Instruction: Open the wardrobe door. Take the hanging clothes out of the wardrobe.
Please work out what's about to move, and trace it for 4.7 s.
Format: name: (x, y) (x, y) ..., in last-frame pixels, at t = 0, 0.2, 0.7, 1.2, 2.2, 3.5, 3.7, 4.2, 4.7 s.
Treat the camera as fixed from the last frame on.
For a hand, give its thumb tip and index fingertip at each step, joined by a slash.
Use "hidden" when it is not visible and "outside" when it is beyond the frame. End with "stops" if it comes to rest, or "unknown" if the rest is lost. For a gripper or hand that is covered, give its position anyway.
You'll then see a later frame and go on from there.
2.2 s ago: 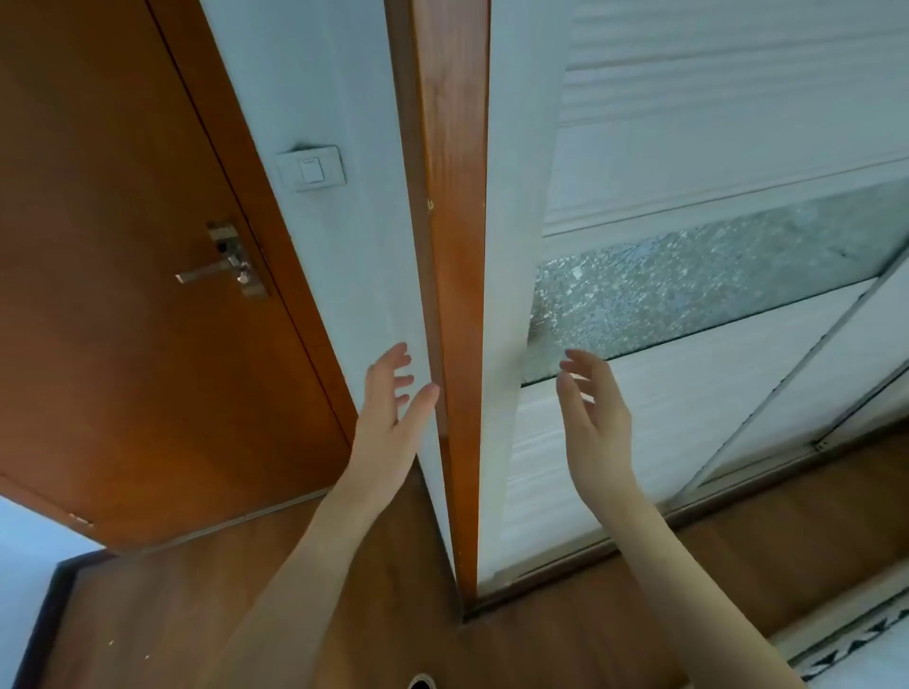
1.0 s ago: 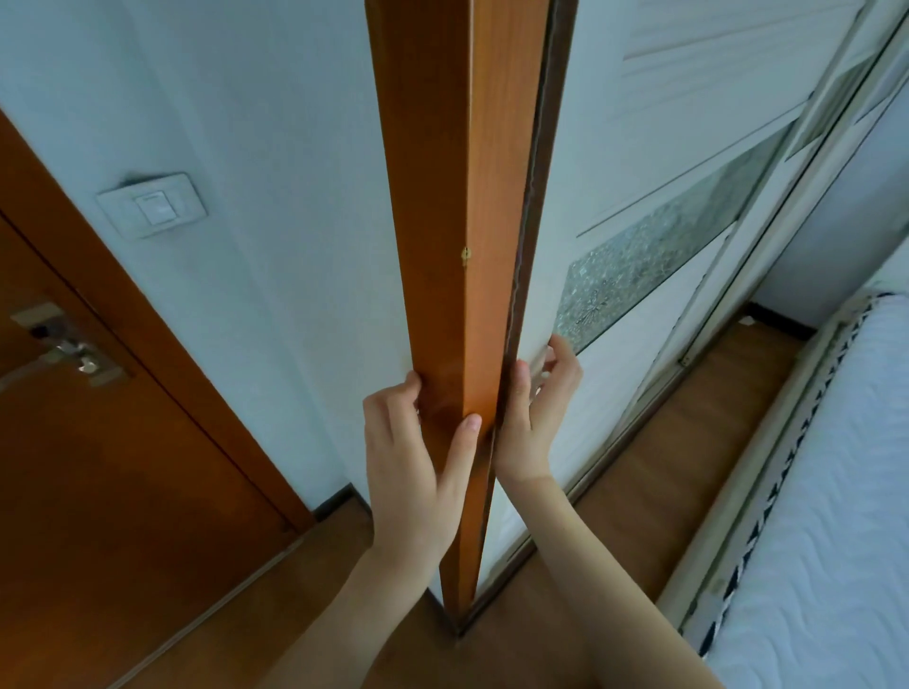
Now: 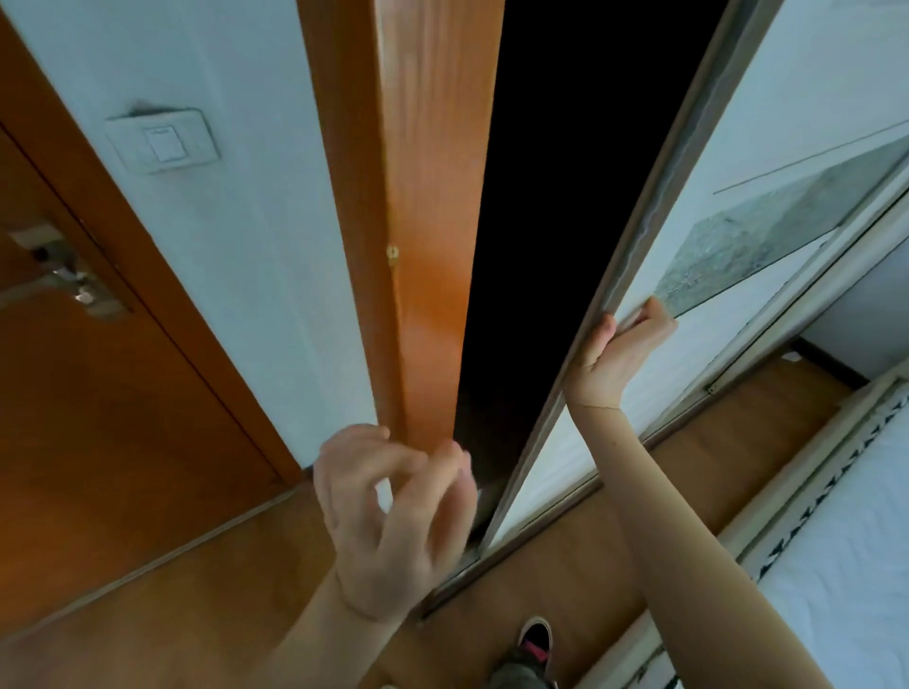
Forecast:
white sliding wardrobe door: (781, 227) (806, 215) (866, 188) (898, 162) outside hidden hidden hidden hidden
black trousers on purple hanger: hidden (425, 206) (425, 206) (425, 206) hidden (431, 98) (441, 71) (492, 335) (552, 573)
black Li-Ning shirt on blue hanger: hidden (538, 155) (538, 155) (538, 155) hidden (571, 44) (590, 23) (607, 249) (599, 356)
left hand: (467, 447)/(452, 432) (598, 387)/(595, 346) (653, 346)/(652, 309) (711, 308)/(708, 289) (772, 269)/(773, 257) outside outside (598, 52)/(626, 78) (692, 408)/(696, 408)
right hand: (623, 303)/(624, 312) (651, 291)/(650, 300) (710, 258)/(715, 260) (777, 228)/(797, 216) (844, 193)/(858, 182) outside outside (661, 44)/(692, 37) (643, 238)/(668, 244)

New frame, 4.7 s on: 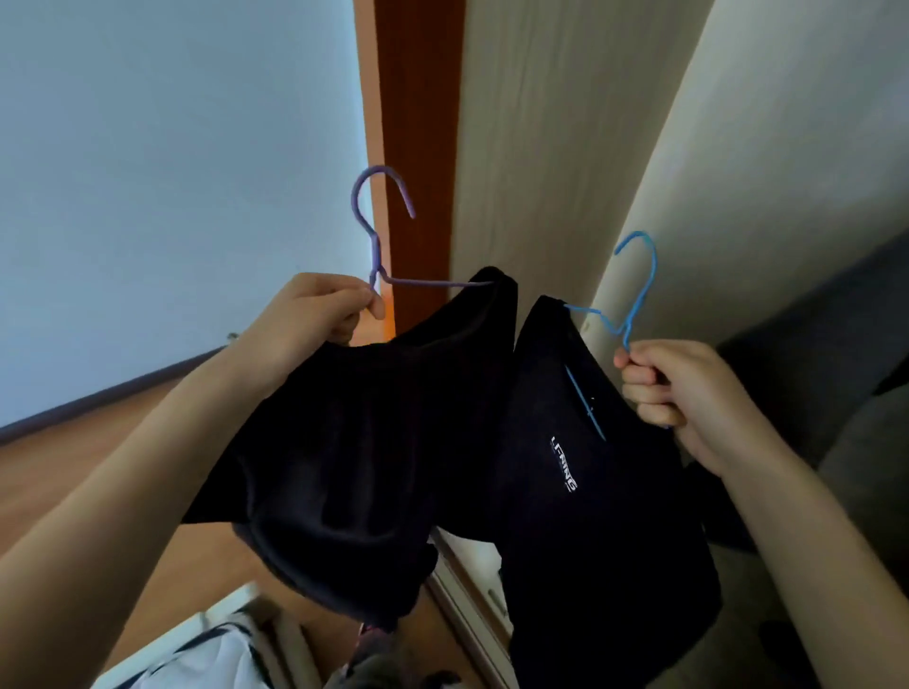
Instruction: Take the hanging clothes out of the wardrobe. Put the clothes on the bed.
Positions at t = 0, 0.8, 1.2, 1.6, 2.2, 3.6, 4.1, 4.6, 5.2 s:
black trousers on purple hanger: (362, 462) (22, 573) outside outside outside hidden hidden hidden hidden
black Li-Ning shirt on blue hanger: (596, 519) (348, 438) (221, 385) (136, 364) outside hidden hidden hidden hidden
left hand: (367, 291)/(382, 323) outside outside outside outside unknown
right hand: (632, 356)/(621, 364) (280, 296)/(265, 304) (145, 253)/(133, 256) (9, 246)/(2, 244) outside unknown

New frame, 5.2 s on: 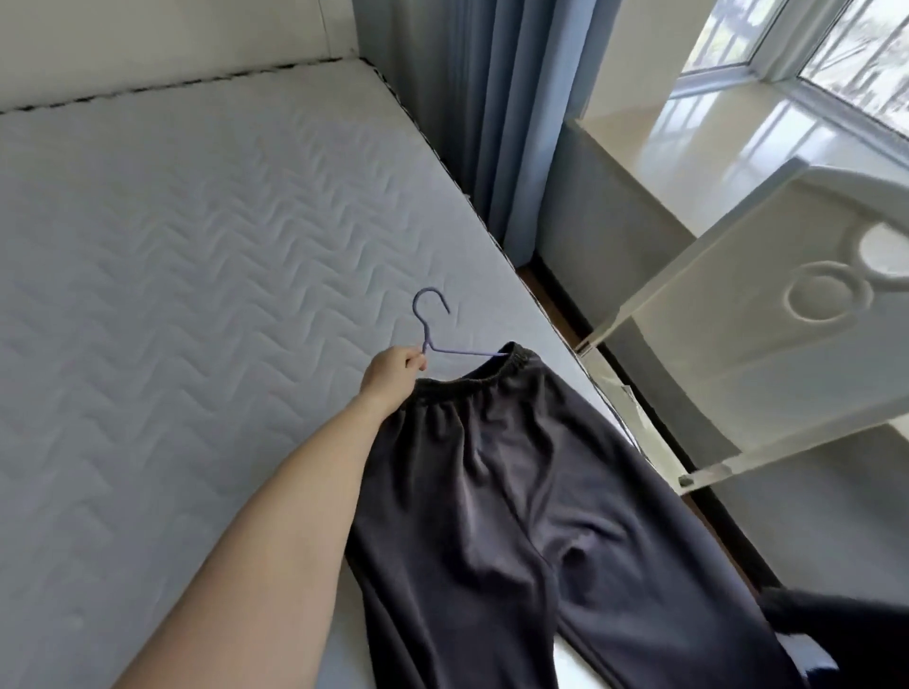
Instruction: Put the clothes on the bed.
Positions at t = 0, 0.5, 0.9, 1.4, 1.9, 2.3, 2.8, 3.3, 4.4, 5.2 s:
black trousers on purple hanger: hidden hidden (521, 550) (539, 575) stops

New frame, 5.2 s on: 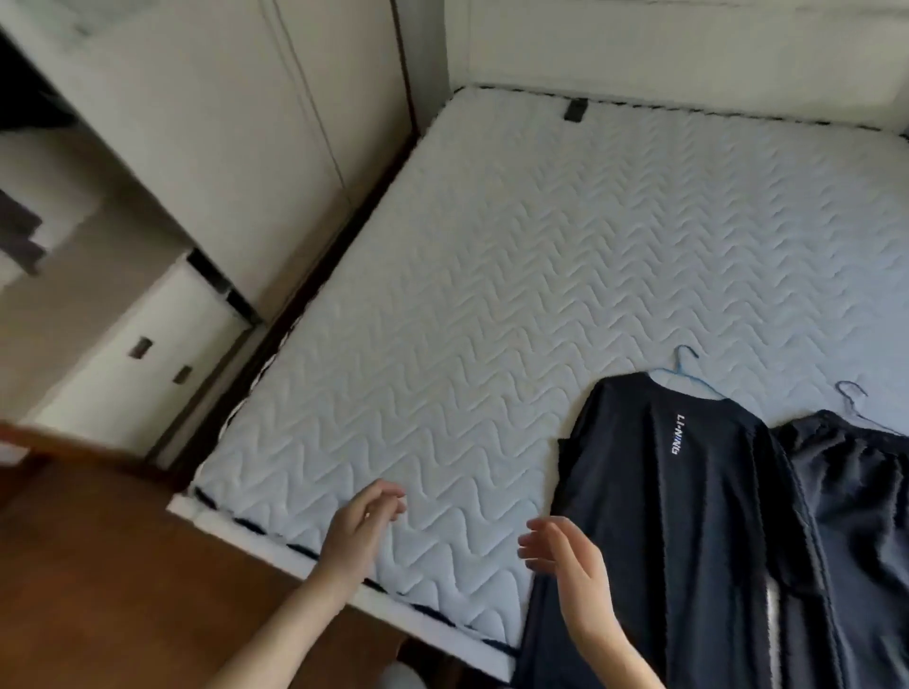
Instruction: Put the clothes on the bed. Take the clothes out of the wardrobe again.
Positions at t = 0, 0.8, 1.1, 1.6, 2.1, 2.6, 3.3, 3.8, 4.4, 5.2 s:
gray-brown T-shirt on blue hanger: hidden outside outside outside outside outside outside outside outside (82, 219)
navy shorts on purple hanger: hidden outside outside outside outside outside outside outside outside (199, 246)
left hand: (395, 503)/(408, 507) outside outside outside outside outside outside outside outside outside
right hand: (546, 534)/(525, 538) (50, 654)/(37, 680) (4, 607)/outside outside outside (62, 237)/(47, 241) outside outside outside (30, 93)/(13, 103)

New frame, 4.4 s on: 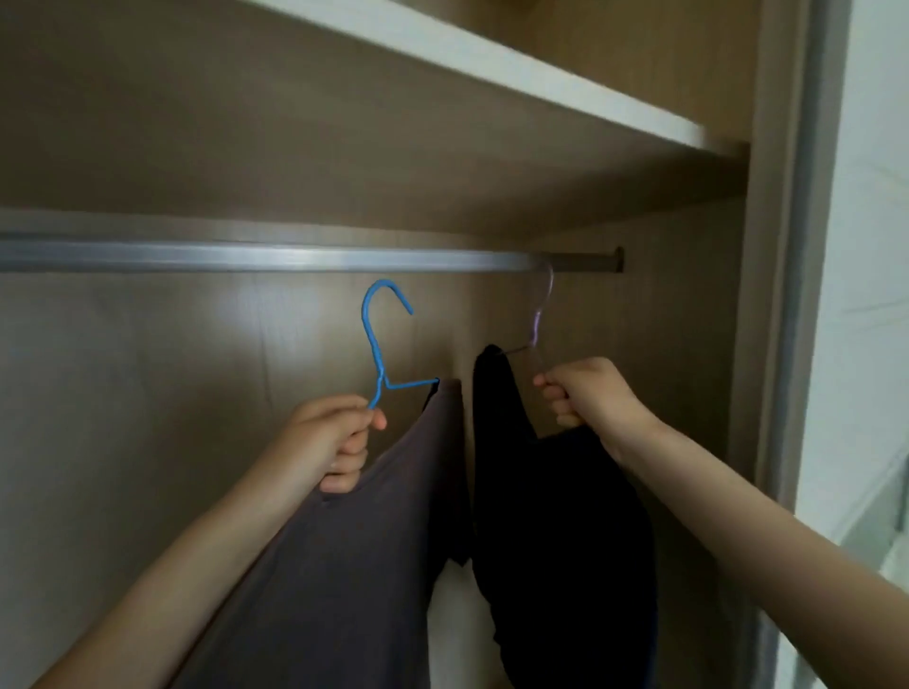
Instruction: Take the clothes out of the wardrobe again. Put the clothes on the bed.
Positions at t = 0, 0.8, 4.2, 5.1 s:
gray-brown T-shirt on blue hanger: (348, 582) outside hidden outside
left hand: (367, 413)/(377, 428) outside unknown

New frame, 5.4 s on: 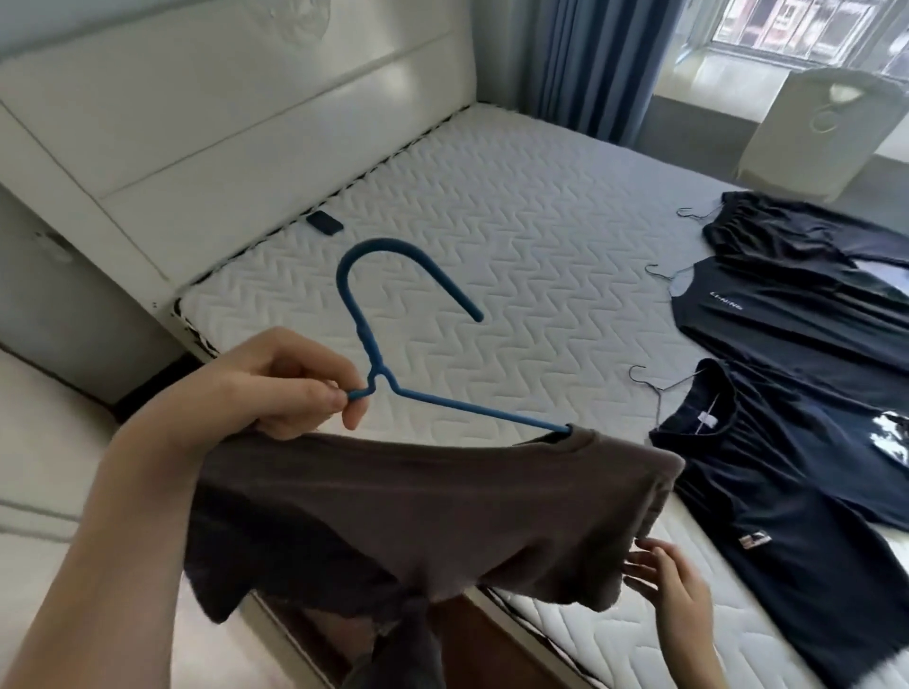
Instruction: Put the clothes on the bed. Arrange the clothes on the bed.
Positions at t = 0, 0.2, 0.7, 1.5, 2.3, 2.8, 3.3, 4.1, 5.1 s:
gray-brown T-shirt on blue hanger: (426, 519) (446, 489) (440, 437) (506, 434) (488, 432) (488, 432) (488, 432) (488, 432) hidden
left hand: (347, 410)/(347, 427) (355, 311)/(359, 334) (464, 291)/(461, 303) (541, 312)/(537, 316) (545, 291)/(546, 292) (460, 325)/(476, 328) (402, 434)/(413, 445) outside outside
right hand: (657, 553)/(633, 549) (613, 501)/(593, 498) (597, 415)/(583, 411) (610, 381)/(616, 376) (635, 354)/(635, 348) (617, 431)/(599, 419) (573, 608)/(557, 587) outside unknown

